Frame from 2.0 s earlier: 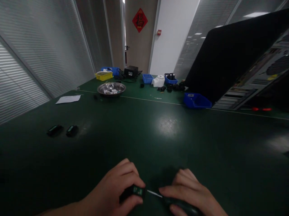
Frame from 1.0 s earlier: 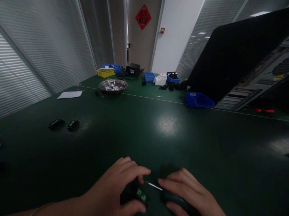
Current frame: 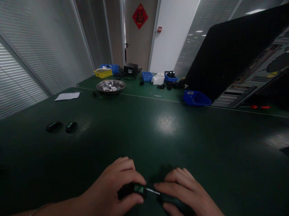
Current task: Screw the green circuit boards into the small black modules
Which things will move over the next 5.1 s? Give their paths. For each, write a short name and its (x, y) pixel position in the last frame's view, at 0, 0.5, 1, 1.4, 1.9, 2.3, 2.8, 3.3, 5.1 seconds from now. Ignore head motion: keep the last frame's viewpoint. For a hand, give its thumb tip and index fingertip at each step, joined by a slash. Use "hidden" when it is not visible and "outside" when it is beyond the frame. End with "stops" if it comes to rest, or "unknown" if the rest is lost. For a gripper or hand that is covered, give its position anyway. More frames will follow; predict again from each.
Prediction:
dark green-handled screwdriver: (172, 200) (170, 204) (168, 207) (167, 206) (166, 208) (166, 208) (171, 197) (176, 195) (176, 197)
small black module: (134, 190) (136, 190) (137, 195) (139, 194) (136, 196) (139, 196) (132, 189) (140, 206) hidden
left hand: (139, 197)/(144, 190) (143, 198)/(150, 186) (145, 207)/(151, 191) (147, 207)/(151, 193) (143, 205)/(151, 192) (146, 207)/(152, 192) (134, 195)/(141, 183) outside/(155, 204) unknown
right hand: (162, 202)/(153, 191) (163, 205)/(150, 190) (163, 208)/(146, 187) (164, 208)/(147, 187) (162, 206)/(146, 187) (162, 210)/(146, 188) (168, 198)/(152, 180) (171, 197)/(155, 181) (169, 205)/(156, 188)

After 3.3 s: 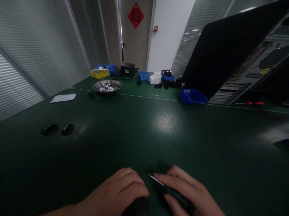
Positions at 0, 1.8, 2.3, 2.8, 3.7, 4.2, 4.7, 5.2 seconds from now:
dark green-handled screwdriver: (173, 193) (173, 195) (174, 197) (178, 198) (179, 201) (179, 202) (175, 204) (175, 214)
small black module: (138, 206) hidden (141, 208) (138, 203) (133, 194) (137, 202) (137, 192) (138, 196)
right hand: (168, 195)/(152, 180) (166, 203)/(154, 187) (169, 204)/(154, 188) (171, 207)/(157, 192) (173, 205)/(158, 191) (173, 206)/(157, 192) (170, 208)/(152, 189) (172, 215)/(149, 198)

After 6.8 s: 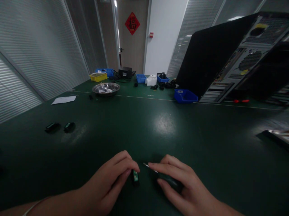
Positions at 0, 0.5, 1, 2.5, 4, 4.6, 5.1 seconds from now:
dark green-handled screwdriver: (163, 177) (163, 182) (164, 190) (167, 175) (167, 183) (169, 185) (165, 182)
small black module: (135, 176) (132, 177) (135, 179) (129, 158) (54, 132) (55, 132) hidden
left hand: (127, 175)/(141, 177) (132, 180)/(143, 175) (134, 182)/(140, 178) (125, 161)/(128, 160) (51, 135)/(56, 134) (54, 135)/(56, 133) (71, 127)/(66, 125)
right hand: (162, 180)/(147, 166) (161, 184)/(145, 171) (160, 191)/(141, 178) (162, 179)/(149, 164) (160, 187)/(147, 174) (163, 187)/(151, 175) (160, 185)/(147, 173)

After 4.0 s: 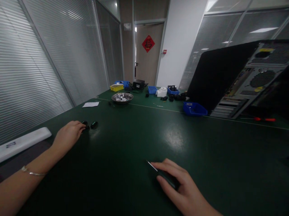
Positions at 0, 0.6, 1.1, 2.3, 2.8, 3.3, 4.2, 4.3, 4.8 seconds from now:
dark green-handled screwdriver: (164, 175) (165, 176) (163, 174) (164, 169) (164, 172) (163, 172) (164, 171) stops
small black module: (94, 125) (94, 125) (93, 125) (146, 165) stops
small green circuit board: (93, 124) (93, 124) (93, 124) (93, 124) (93, 124) (93, 124) (93, 124) (93, 124) (148, 168)
left hand: (85, 129)/(86, 129) (86, 129)/(86, 128) (97, 125)/(93, 123) (112, 165)/(117, 147) unknown
right hand: (159, 177)/(149, 166) (161, 177)/(152, 166) (158, 176)/(149, 166) (161, 171)/(152, 158) (160, 172)/(152, 161) (159, 173)/(151, 162) (159, 171)/(151, 162) (159, 171)/(150, 161) (162, 168)/(151, 157)

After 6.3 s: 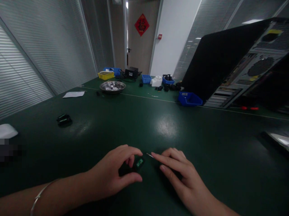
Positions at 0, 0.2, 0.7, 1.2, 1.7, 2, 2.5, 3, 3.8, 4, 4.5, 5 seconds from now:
dark green-handled screwdriver: (166, 167) (167, 166) (164, 172) (163, 177) (165, 169) (168, 165) (169, 168) (142, 169) (119, 129) (146, 155) (164, 186) (165, 184)
small black module: (139, 163) (139, 163) (136, 164) (137, 166) (138, 169) (138, 169) (138, 169) (131, 166) (87, 122) stops
small green circuit board: (140, 163) (140, 163) (138, 164) (138, 165) (130, 164) (125, 163) hidden hidden hidden hidden hidden hidden
left hand: (135, 172)/(142, 157) (131, 161)/(146, 157) (134, 168)/(141, 165) (136, 171)/(140, 166) (138, 182)/(143, 143) (133, 188)/(141, 149) (126, 169)/(126, 165) (109, 159)/(112, 158) (78, 121)/(78, 121) (84, 122)/(86, 121) stops
right hand: (161, 166)/(149, 155) (162, 165)/(150, 154) (161, 171)/(147, 160) (159, 174)/(144, 165) (163, 167)/(149, 153) (165, 164)/(153, 152) (164, 169)/(153, 158) (137, 172)/(130, 165) (114, 134)/(111, 128) (140, 159)/(133, 151) (160, 189)/(148, 178) (160, 189)/(149, 178)

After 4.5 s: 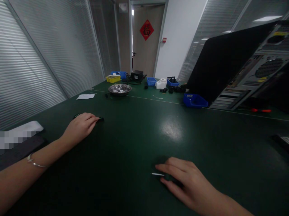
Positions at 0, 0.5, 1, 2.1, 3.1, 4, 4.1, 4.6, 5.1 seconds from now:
small black module: (100, 119) (99, 119) (94, 120) (91, 120) (91, 119) (93, 120) stops
left hand: (97, 123)/(100, 120) (97, 122)/(99, 120) (99, 119)/(94, 116) (94, 121)/(93, 116) (94, 120)/(93, 116) (88, 121)/(90, 117) (81, 118)/(84, 114) (82, 120)/(83, 117) (87, 126)/(93, 121)

